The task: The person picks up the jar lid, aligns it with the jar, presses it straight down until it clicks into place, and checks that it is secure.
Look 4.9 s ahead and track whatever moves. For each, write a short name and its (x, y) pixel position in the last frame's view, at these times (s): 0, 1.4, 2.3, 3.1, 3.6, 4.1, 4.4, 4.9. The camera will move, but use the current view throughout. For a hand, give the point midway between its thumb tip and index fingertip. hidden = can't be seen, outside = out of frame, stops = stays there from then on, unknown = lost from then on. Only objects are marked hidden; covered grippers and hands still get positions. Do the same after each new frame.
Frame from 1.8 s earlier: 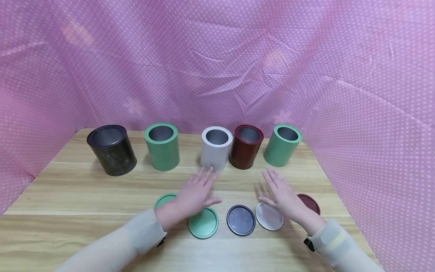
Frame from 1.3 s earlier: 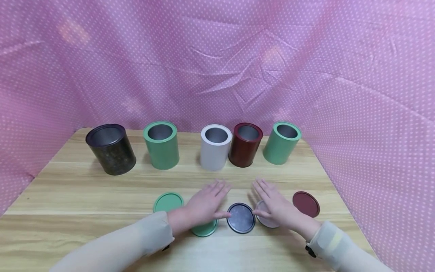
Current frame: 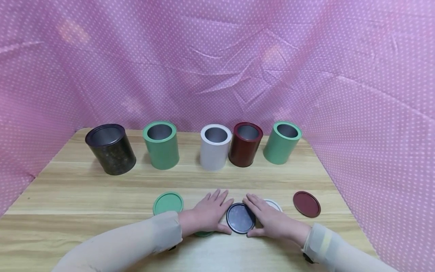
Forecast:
dark round metal lid: (241, 218) (241, 218) (227, 202) (196, 185) (170, 174) (146, 165) (130, 163) (106, 151)
left hand: (230, 215) (231, 217) (218, 200) (186, 187) (159, 174) (134, 166) (119, 164) (93, 153)
right hand: (242, 215) (243, 218) (228, 201) (200, 184) (175, 172) (155, 162) (139, 162) (114, 149)

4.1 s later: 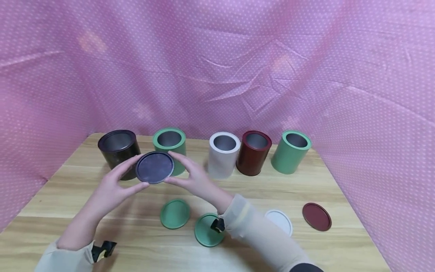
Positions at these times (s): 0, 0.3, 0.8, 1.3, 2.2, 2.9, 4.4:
dark round metal lid: (155, 168) (141, 166) (118, 153) (109, 142) (117, 137) stops
left hand: (144, 168) (130, 166) (106, 155) (97, 143) (105, 135) (107, 136) (107, 138)
right hand: (164, 166) (149, 164) (126, 152) (116, 140) (121, 134) stops

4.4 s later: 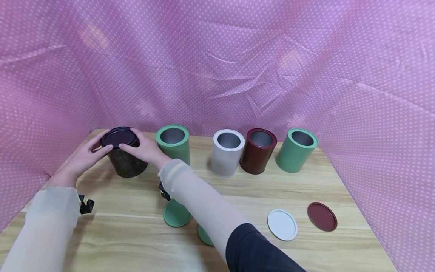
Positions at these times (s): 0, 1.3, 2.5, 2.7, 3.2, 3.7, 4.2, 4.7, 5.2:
left hand: (108, 138) (109, 139) (111, 136) (110, 136) (110, 138) (110, 138) (106, 142) (102, 143) (105, 149)
right hand: (123, 136) (123, 137) (125, 134) (124, 135) (122, 136) (122, 136) (122, 140) (121, 149) (136, 168)

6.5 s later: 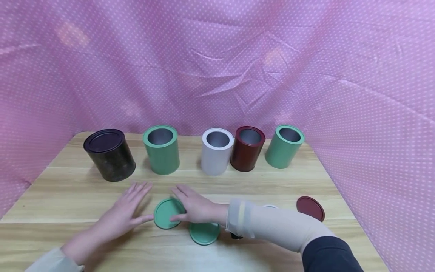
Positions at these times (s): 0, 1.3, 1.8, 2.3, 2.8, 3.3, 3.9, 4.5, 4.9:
green round metal lid: (169, 214) (169, 214) (169, 214) (168, 210) (167, 209) (165, 203) (163, 190) (159, 178) (159, 170)
left hand: (151, 200) (160, 210) stops
right hand: (168, 202) (172, 207) (172, 206) (172, 207) (172, 206) (169, 202) (167, 187) (166, 175) (166, 167)

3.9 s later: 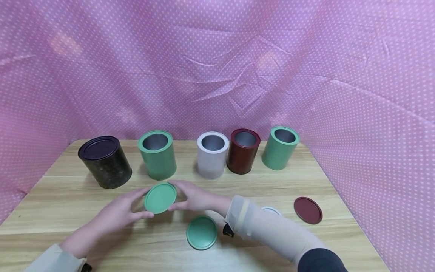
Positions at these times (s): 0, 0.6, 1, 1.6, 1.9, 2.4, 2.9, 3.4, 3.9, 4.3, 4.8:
green round metal lid: (160, 198) (157, 186) (156, 177) (153, 164) (154, 155) (154, 140) (153, 135) (155, 135) (155, 135) (153, 136) (155, 139)
left hand: (152, 199) (146, 187) (145, 179) (141, 165) (142, 157) (141, 140) (141, 135) (143, 135) (143, 134) (141, 135) (143, 138)
right hand: (164, 194) (163, 183) (163, 175) (161, 162) (163, 154) (162, 140) stops

